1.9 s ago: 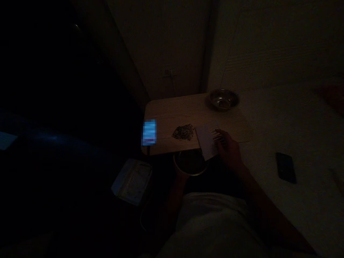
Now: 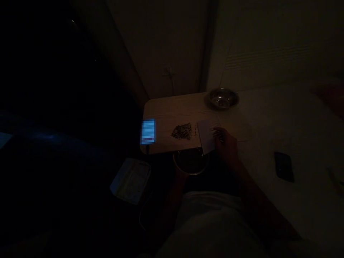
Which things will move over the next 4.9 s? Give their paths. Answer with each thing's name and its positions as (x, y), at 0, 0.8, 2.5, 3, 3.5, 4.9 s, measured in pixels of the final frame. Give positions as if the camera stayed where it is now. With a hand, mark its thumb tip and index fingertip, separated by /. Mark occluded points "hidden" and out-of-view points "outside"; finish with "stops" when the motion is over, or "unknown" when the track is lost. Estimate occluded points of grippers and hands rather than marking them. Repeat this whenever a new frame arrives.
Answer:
white slotted card: (209, 136) (204, 139) (206, 135) (222, 132) (215, 134) (218, 139)
right hand: (216, 136)/(213, 129) (210, 140)/(208, 132) (213, 135)/(210, 128) (231, 132)/(230, 123) (223, 136)/(220, 128) (227, 141)/(222, 133)

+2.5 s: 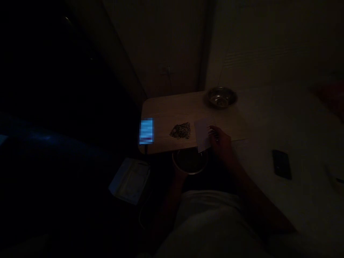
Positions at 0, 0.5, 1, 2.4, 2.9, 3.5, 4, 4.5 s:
white slotted card: (205, 135) (220, 131) (213, 133) (216, 138) (216, 138) (219, 144) (221, 141) (218, 139)
right hand: (211, 135)/(209, 127) (229, 131)/(228, 122) (221, 136)/(218, 127) (225, 140)/(220, 132) (225, 140)/(219, 132) (228, 144)/(222, 138) (231, 143)/(225, 136) (226, 141)/(221, 134)

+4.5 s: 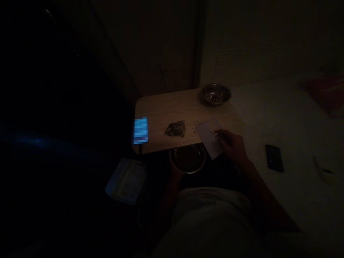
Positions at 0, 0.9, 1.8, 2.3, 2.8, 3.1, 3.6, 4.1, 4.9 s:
white slotted card: (212, 138) (211, 135) (212, 133) (213, 132) (211, 132) (210, 131) (211, 132) (212, 134) (210, 131)
right hand: (220, 139)/(215, 132) (220, 136)/(215, 129) (220, 133)/(216, 127) (220, 132)/(216, 126) (219, 132)/(215, 126) (219, 132)/(214, 125) (220, 133)/(215, 127) (221, 135)/(216, 129) (218, 130)/(212, 125)

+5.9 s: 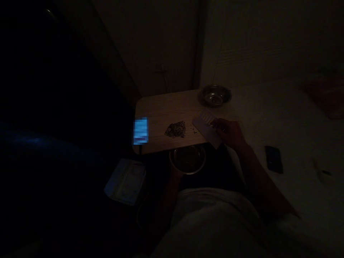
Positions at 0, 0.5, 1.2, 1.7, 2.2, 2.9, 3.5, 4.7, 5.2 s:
white slotted card: (208, 129) (206, 128) (208, 134) (209, 136) (210, 143) (207, 129) (208, 134) (207, 138) (202, 138)
left hand: (171, 153)/(178, 149) (171, 153)/(178, 149) (174, 151)/(181, 147) (173, 151)/(182, 147) (173, 150)/(184, 145) (173, 151)/(182, 147) (173, 151)/(181, 147) (174, 150)/(184, 145) (173, 151)/(184, 146)
right hand: (217, 129)/(210, 125) (214, 130)/(208, 125) (219, 133)/(211, 129) (219, 134)/(215, 133) (218, 138)/(213, 137) (214, 126)/(210, 120) (217, 130)/(212, 124) (215, 134)/(208, 128) (211, 134)/(203, 128)

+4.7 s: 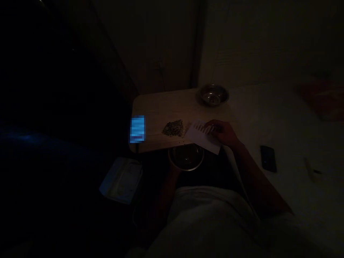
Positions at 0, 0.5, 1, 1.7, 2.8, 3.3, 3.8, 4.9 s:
white slotted card: (203, 137) (199, 137) (198, 138) (197, 136) (204, 121) (206, 124) (205, 128) (205, 128)
right hand: (211, 134)/(205, 128) (207, 133)/(199, 128) (207, 135)/(199, 130) (206, 134)/(198, 129) (212, 123)/(215, 112) (211, 121)/(211, 118) (209, 125)/(211, 121) (211, 123)/(212, 120)

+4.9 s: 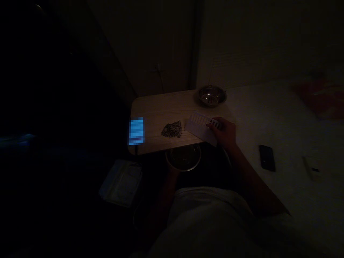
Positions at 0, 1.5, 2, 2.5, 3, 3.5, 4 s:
right hand: (208, 124)/(210, 121) (208, 122)/(209, 120) (207, 124)/(207, 122) (207, 125)/(206, 122) (207, 126)/(205, 124) (209, 128)/(208, 127) (210, 132)/(208, 131)

